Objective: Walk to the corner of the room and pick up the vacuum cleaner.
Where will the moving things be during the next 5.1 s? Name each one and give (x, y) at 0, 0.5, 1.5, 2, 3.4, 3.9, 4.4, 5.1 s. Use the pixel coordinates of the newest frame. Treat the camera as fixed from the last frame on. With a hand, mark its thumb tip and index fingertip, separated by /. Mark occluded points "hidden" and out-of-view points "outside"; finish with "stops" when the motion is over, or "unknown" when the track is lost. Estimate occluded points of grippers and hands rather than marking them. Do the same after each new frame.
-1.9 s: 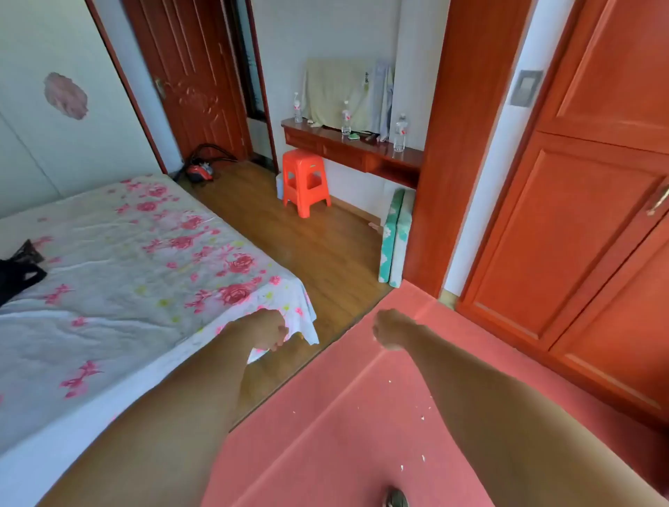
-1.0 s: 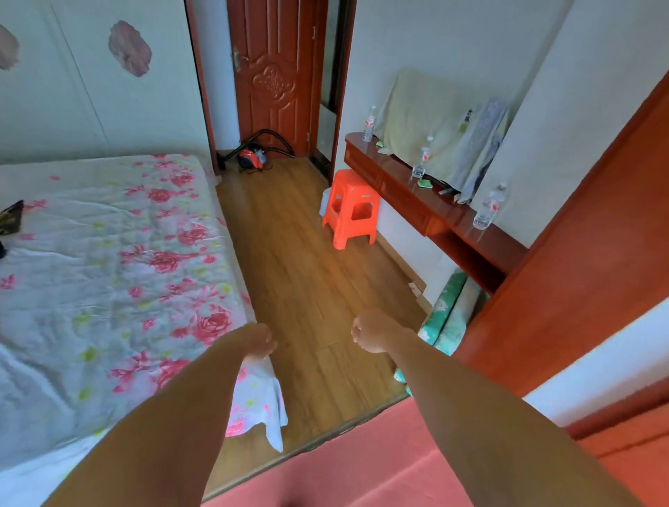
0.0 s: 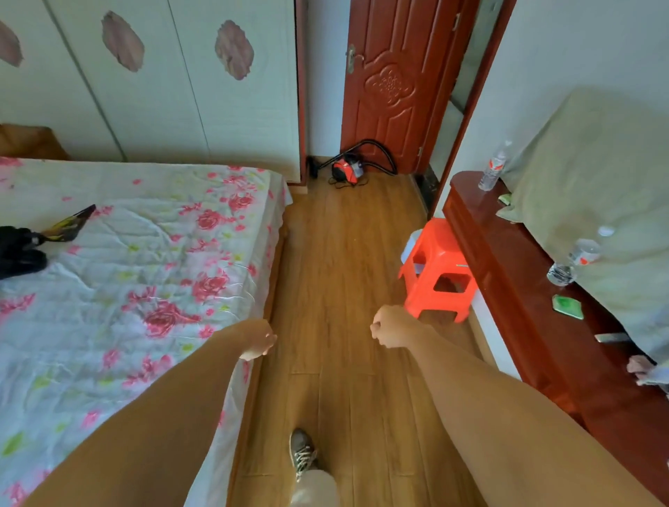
black power cord with plug: hidden hidden (344, 184) (344, 184) (344, 184) (345, 175) (341, 152) (347, 165)
left hand: (270, 333)/(264, 338) (290, 216)/(284, 223) (315, 132)/(314, 136) (329, 102)/(327, 107) (342, 163)/(340, 165) (340, 162)/(338, 157) (339, 145)/(340, 148) (347, 188)/(342, 184)
right hand: (379, 327)/(384, 342) (357, 211)/(361, 221) (362, 128)/(364, 134) (359, 101)/(361, 107) (355, 165)/(357, 166) (349, 163)/(351, 165) (347, 149)/(347, 152) (346, 156)/(349, 162)

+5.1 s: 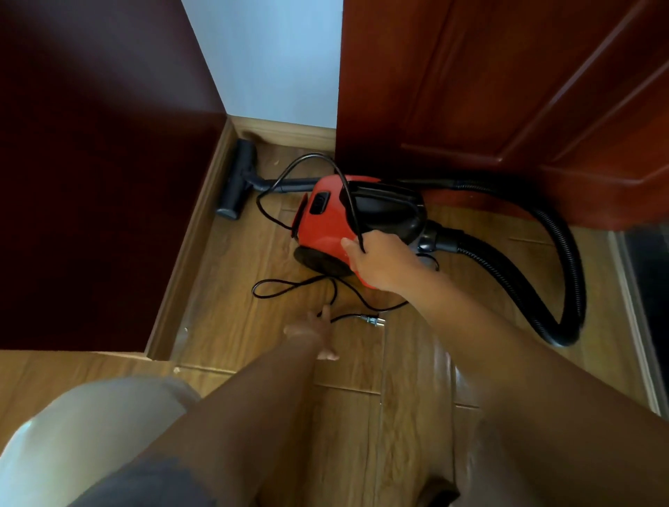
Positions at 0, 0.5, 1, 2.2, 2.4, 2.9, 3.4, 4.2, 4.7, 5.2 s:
black power cord with plug: (353, 230) (331, 284) (334, 237) (204, 156) (192, 133) (304, 197) (329, 194) (190, 148) (353, 207) (346, 204)
left hand: (338, 358)/(324, 305) (311, 307)/(316, 302) (300, 254)/(305, 264) (218, 85)/(186, 142) (201, 73)/(166, 129) (323, 173)/(326, 207) (363, 163)/(369, 171) (212, 96)/(202, 119) (399, 237)/(390, 216) (383, 226)/(377, 225)
right hand: (343, 236)/(358, 268) (384, 232)/(388, 255) (383, 230)/(393, 248) (303, 238)/(332, 212) (324, 289)/(343, 304) (362, 151)/(385, 201) (347, 168)/(316, 185) (341, 233)/(364, 249) (374, 208)/(375, 220) (343, 240)/(337, 234)

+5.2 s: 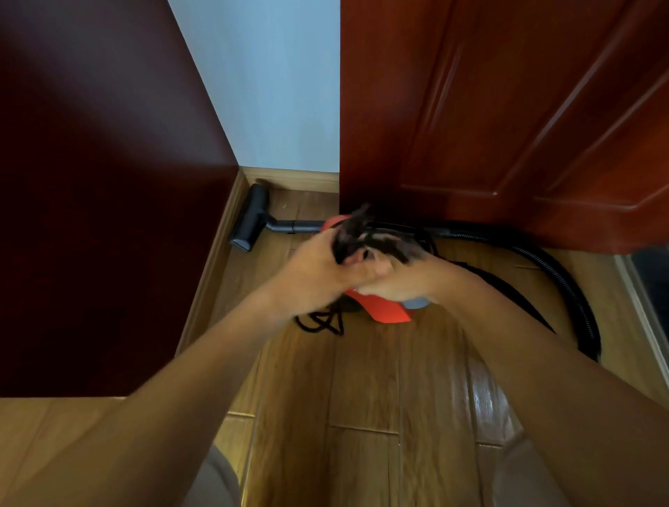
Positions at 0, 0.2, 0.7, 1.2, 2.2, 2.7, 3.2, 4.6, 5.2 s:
red and black vacuum cleaner: (378, 301) (378, 301) (378, 301) (378, 301) (360, 305) (355, 328) (371, 314) (370, 336) (496, 282)
black power cord with plug: (353, 243) (351, 234) (245, 194) (343, 230) (330, 267) (352, 273) (384, 297) (387, 291) (517, 203)
black vacuum wand with hose and nozzle: (444, 231) (444, 231) (444, 231) (444, 231) (444, 231) (444, 231) (397, 220) (408, 275) hidden
left hand: (389, 265)/(383, 264) (384, 281)/(372, 244) (275, 177)/(273, 193) (380, 274)/(369, 257) (312, 280)/(309, 282) (356, 315)/(353, 276) (371, 311)/(361, 303) (371, 304)/(371, 274) (452, 236)/(450, 170)
right hand: (352, 278)/(346, 272) (363, 240)/(357, 237) (385, 193)/(404, 236) (353, 193)/(360, 235) (369, 282)/(375, 283) (371, 273)/(377, 277) (387, 245)/(388, 227) (389, 314)/(382, 284) (566, 209)/(505, 136)

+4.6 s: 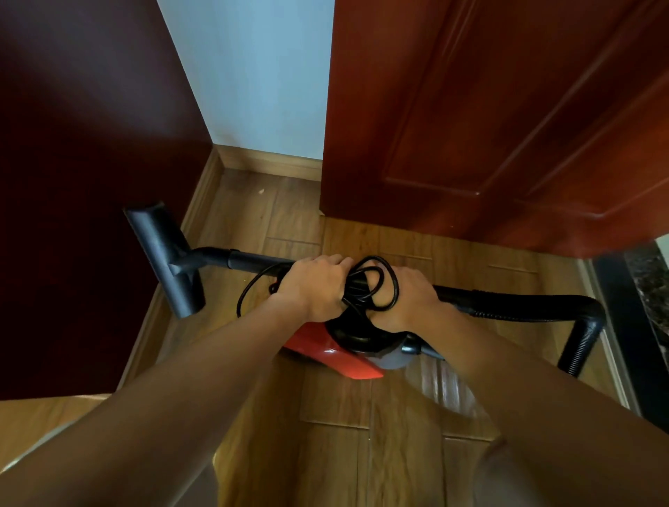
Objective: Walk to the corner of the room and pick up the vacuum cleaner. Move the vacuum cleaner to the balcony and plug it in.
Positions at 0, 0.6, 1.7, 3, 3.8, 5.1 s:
red and black vacuum cleaner: (347, 335) (516, 305) hidden hidden hidden hidden
black power cord with plug: (366, 287) (524, 210) hidden hidden hidden hidden
left hand: (349, 300)/(350, 269) (453, 244)/(454, 168) unknown
right hand: (368, 311)/(361, 280) (588, 225)/(522, 136) unknown

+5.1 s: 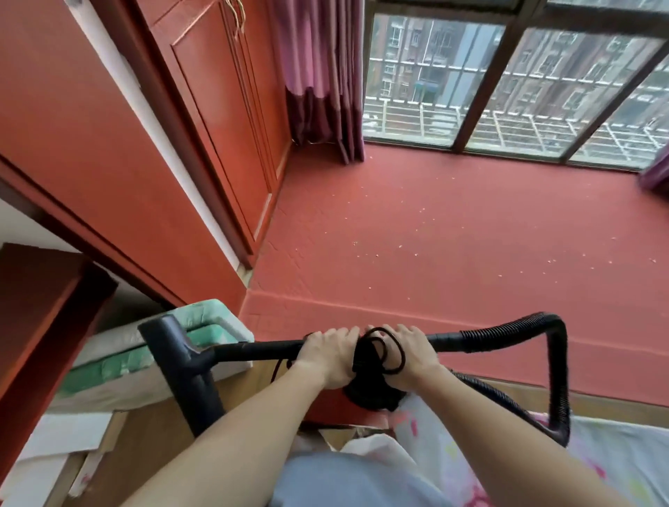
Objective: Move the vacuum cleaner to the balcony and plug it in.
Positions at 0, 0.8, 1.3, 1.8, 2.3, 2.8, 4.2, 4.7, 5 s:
red and black vacuum cleaner: (350, 395) (354, 252) (336, 281) (327, 288) stops
black power cord with plug: (374, 353) (363, 270) (339, 300) (335, 307) (327, 283) (318, 273) (159, 62) outside (117, 4)
black vacuum wand with hose and nozzle: (413, 344) (387, 259) (358, 290) (352, 297) (346, 275) (349, 275) (230, 201) stops
left hand: (351, 364)/(354, 340) (348, 264)/(355, 252) (326, 296)/(332, 286) (331, 309)/(327, 297) (317, 283)/(325, 272) (313, 270)/(313, 270) (153, 64)/(170, 92) outside (141, 16)/(137, 26)
right hand: (382, 365)/(368, 335) (372, 273)/(369, 262) (343, 301)/(343, 291) (330, 302)/(333, 294) (334, 277)/(336, 272) (337, 277)/(340, 273) (131, 23)/(140, 46) outside outside

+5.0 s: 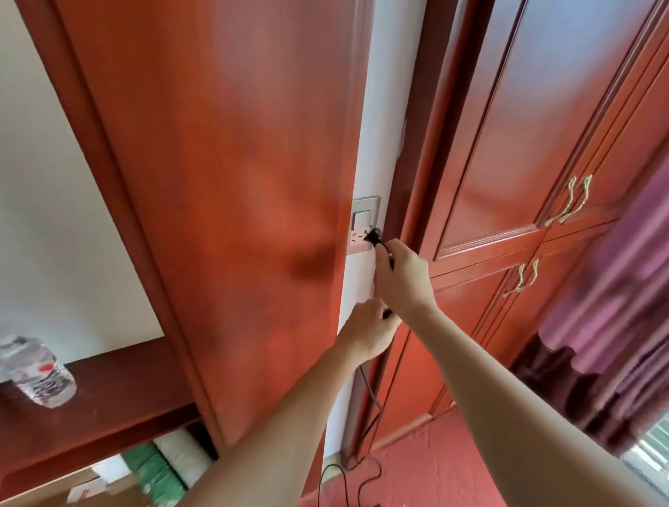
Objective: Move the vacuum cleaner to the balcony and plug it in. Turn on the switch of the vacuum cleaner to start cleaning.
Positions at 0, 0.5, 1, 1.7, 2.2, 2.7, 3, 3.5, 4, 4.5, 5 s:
black power cord with plug: (387, 282) (389, 287) (393, 282) (388, 279) (385, 281) (378, 280) (380, 284) (388, 388) stops
left hand: (395, 308)/(379, 321) (393, 305)/(402, 304) (382, 315)/(392, 323) (391, 300)/(368, 312) (386, 300)/(380, 311) (385, 299)/(389, 304) (386, 304)/(380, 313) (351, 446)/(352, 454) outside outside outside
right hand: (384, 246)/(385, 266) (378, 251)/(381, 263) (377, 245)/(379, 259) (376, 244)/(379, 257) (370, 246)/(379, 258) (369, 243)/(377, 253) (371, 245)/(375, 258) (478, 484)/(470, 492) outside outside outside

